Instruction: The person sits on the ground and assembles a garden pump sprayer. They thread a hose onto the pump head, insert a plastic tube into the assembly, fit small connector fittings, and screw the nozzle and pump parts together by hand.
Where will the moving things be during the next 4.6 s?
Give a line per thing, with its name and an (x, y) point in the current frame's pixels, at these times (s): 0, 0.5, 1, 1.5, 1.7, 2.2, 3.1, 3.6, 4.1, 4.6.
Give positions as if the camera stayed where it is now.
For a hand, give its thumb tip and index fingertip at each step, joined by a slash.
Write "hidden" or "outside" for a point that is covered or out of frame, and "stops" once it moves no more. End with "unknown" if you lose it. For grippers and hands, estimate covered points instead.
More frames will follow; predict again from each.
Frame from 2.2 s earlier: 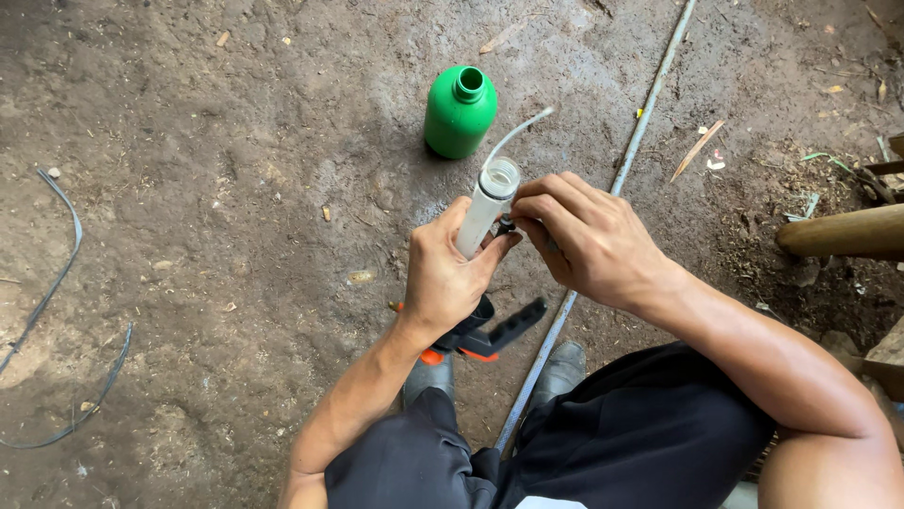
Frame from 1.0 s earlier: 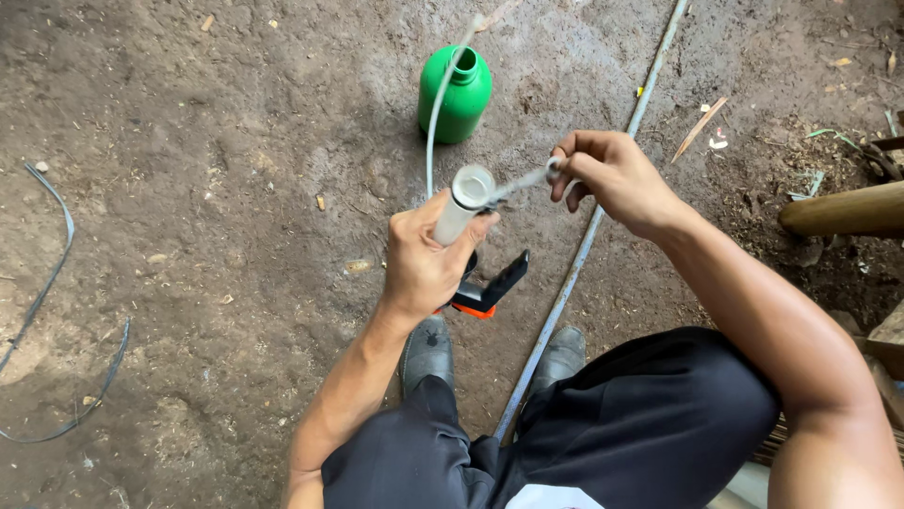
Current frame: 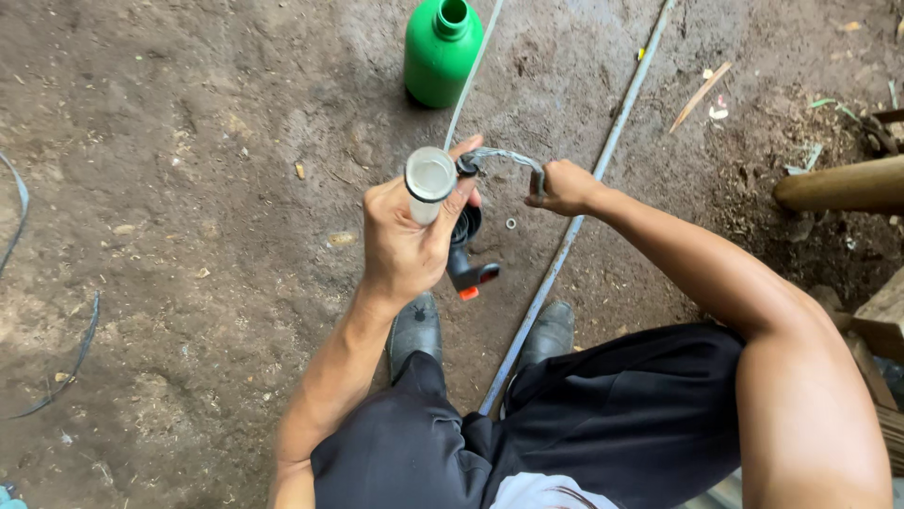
black and orange sprayer head with hose: (463, 247) (430, 221) (402, 38) (395, 93) (374, 92) (393, 93) (478, 71) (460, 76) (413, 87) (414, 96)
translucent white pump cylinder: (428, 188) (429, 98) outside outside outside outside outside outside outside outside
thin grey plastic strip: (511, 157) (476, 85) outside outside outside outside outside outside outside outside
left hand: (471, 183)/(478, 152) (457, 107)/(459, 106) outside outside outside outside outside outside outside outside
right hand: (514, 205)/(527, 197) (477, 75)/(478, 60) outside outside outside outside outside outside outside outside

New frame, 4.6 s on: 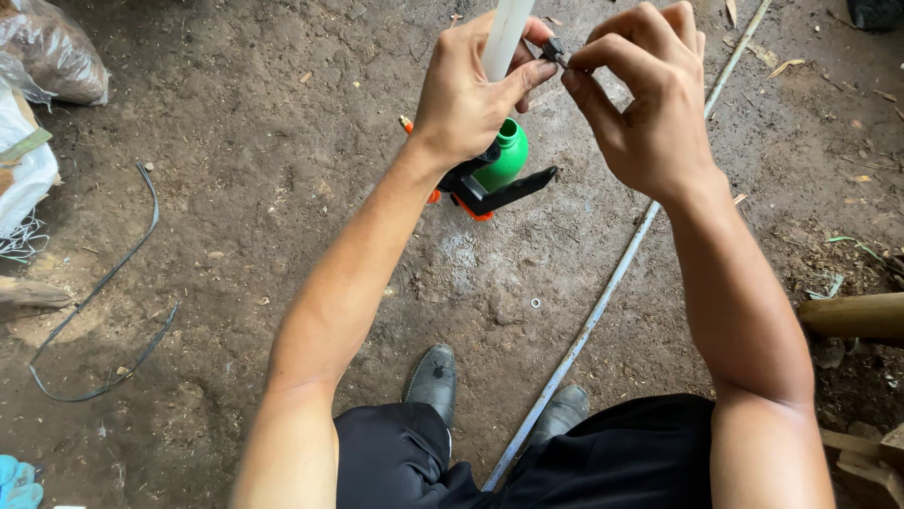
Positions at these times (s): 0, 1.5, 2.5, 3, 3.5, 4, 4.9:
black and orange sprayer head with hose: (466, 175) (439, 193) (451, 188) (458, 182) (458, 179) (468, 170) (484, 182)
translucent white pump cylinder: (504, 38) (527, 49) (515, 51) (515, 56) (494, 48) (463, 38) (514, 48)
thin grey plastic strip: (565, 65) (547, 94) (550, 91) (559, 87) (569, 66) (590, 54) (559, 70)
left hand: (553, 69)/(549, 41) (532, 86)/(527, 74) (541, 90)/(537, 94) (539, 95)/(542, 95) (537, 71)/(540, 62) (513, 44)/(508, 39) (547, 64)/(546, 75)
right hand: (571, 79)/(580, 71) (547, 98)/(568, 96) (550, 93)/(564, 88) (561, 86)/(574, 84) (590, 62)/(595, 67) (609, 79)/(586, 53) (561, 67)/(566, 80)

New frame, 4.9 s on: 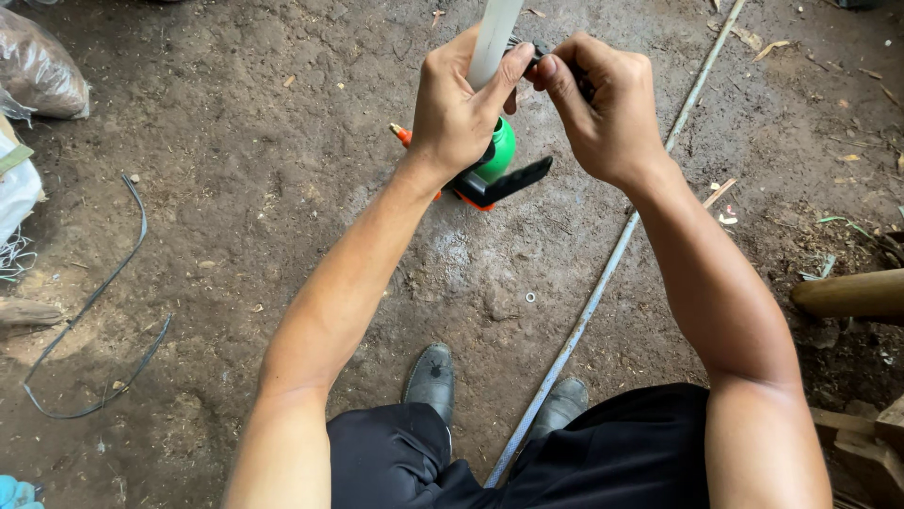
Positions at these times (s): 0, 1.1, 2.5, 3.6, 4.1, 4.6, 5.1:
black and orange sprayer head with hose: (469, 178) (454, 178) (421, 161) (476, 211) (474, 206) (473, 192) (454, 195)
translucent white pump cylinder: (492, 42) (490, 49) (547, 68) (514, 53) (509, 49) (501, 44) (538, 64)
thin grey plastic strip: (538, 62) (538, 75) hidden (544, 76) (539, 76) (553, 66) (561, 90)
left hand: (526, 56)/(526, 67) (518, 71)/(516, 97) (526, 77)/(527, 80) (536, 71)/(540, 66) (534, 63)/(537, 38) (531, 50)/(535, 19) (551, 86)/(554, 90)
right hand: (540, 59)/(546, 72) (545, 67)/(565, 88) (544, 64)/(541, 61) (551, 58)/(557, 59) (558, 83)/(552, 72) (557, 69)/(555, 71) (563, 80)/(560, 81)

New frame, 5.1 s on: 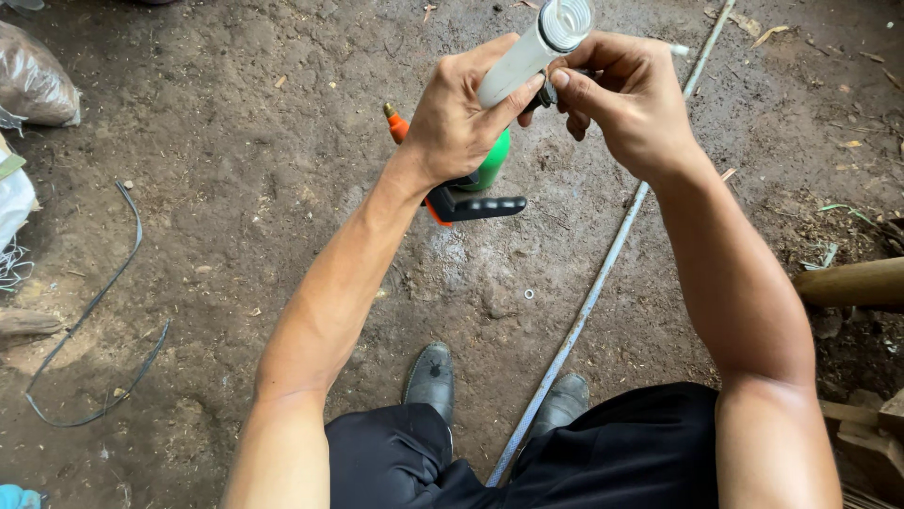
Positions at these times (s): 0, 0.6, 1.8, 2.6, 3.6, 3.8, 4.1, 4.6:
black and orange sprayer head with hose: (445, 195) (400, 152) (463, 186) (467, 174) (459, 191) (458, 190) (469, 182) (518, 135)
translucent white pump cylinder: (525, 59) (542, 84) (485, 39) (511, 52) (508, 54) (507, 51) (515, 55) (496, 51)
thin grey plastic strip: (551, 85) hidden (534, 64) (542, 70) hidden hidden hidden hidden
left hand: (540, 82)/(543, 85) (540, 88)/(518, 98) (514, 36)/(524, 34) (543, 76)/(547, 73) (531, 63)/(509, 83) (528, 64)/(507, 84) (537, 62)/(521, 79) (529, 58)/(526, 85)
right hand: (553, 75)/(549, 76) (550, 76)/(547, 73) (540, 66)/(546, 70) (555, 72)/(558, 63) (530, 82)/(540, 60) (525, 89)/(542, 72) (533, 83)/(548, 69) (532, 97)/(546, 70)

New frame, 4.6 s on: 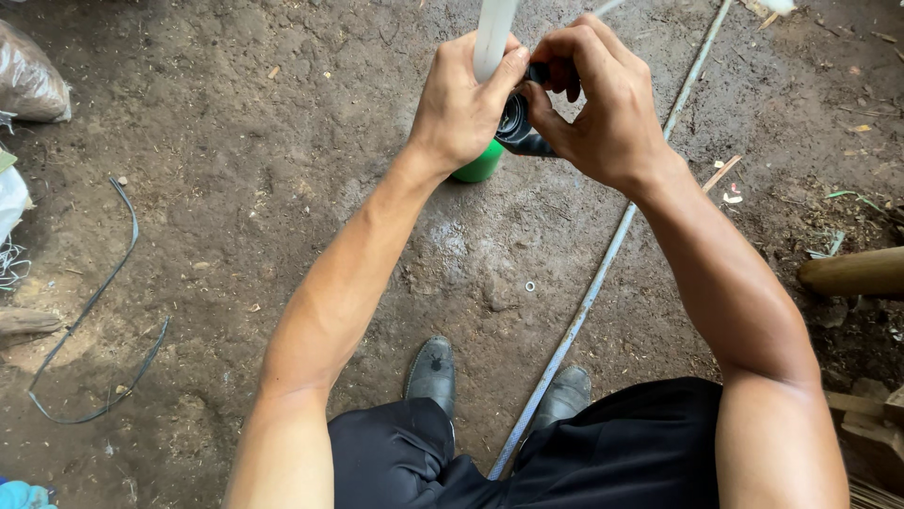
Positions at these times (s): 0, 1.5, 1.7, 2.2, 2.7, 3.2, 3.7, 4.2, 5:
black and orange sprayer head with hose: (517, 127) (488, 167) (489, 159) (563, 96) hidden hidden hidden hidden hidden
translucent white pump cylinder: (493, 40) (484, 64) (497, 49) outside hidden hidden hidden hidden hidden
left hand: (528, 46)/(525, 74) (529, 92)/(541, 72) (550, 70)/(565, 54) outside unknown
right hand: (532, 87)/(545, 59) (544, 99)/(546, 69) (560, 79)/(555, 59) (662, 15)/outside unknown

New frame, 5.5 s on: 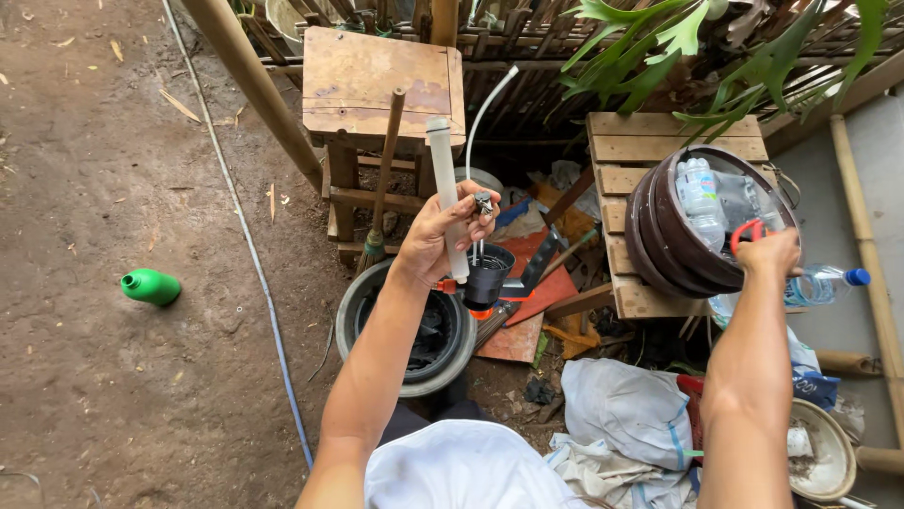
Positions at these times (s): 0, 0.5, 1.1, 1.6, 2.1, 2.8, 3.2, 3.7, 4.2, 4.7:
black and orange sprayer head with hose: (484, 276) (466, 299) (433, 327) (435, 340) (443, 353) (443, 311) (445, 312) (450, 299) (388, 286) (145, 395)
translucent white pump cylinder: (448, 195) (427, 197) (372, 198) (371, 208) (385, 219) (386, 199) (403, 211) (418, 226) (339, 244) (68, 383)
red-handled scissors: (749, 235) (597, 243) (506, 194) (474, 192) (487, 207) (595, 162) (665, 211) (729, 237) (768, 253) hidden
left hand: (468, 197)/(490, 197) (445, 208)/(471, 209) (389, 195)/(420, 195) (386, 191)/(399, 205) (400, 208)/(416, 216) (410, 196)/(446, 192) (437, 227)/(463, 219) (453, 239)/(464, 231) (378, 251)/(386, 234) (112, 362)/(114, 345)
right hand: (730, 242)/(799, 224) (570, 250)/(596, 211) (528, 214)/(499, 148) (498, 218)/(462, 151) (485, 225)/(484, 171) (551, 176)/(583, 134) (638, 199)/(674, 189) (718, 223)/(755, 213) (727, 194)/(749, 180) (318, 383)/(324, 360)

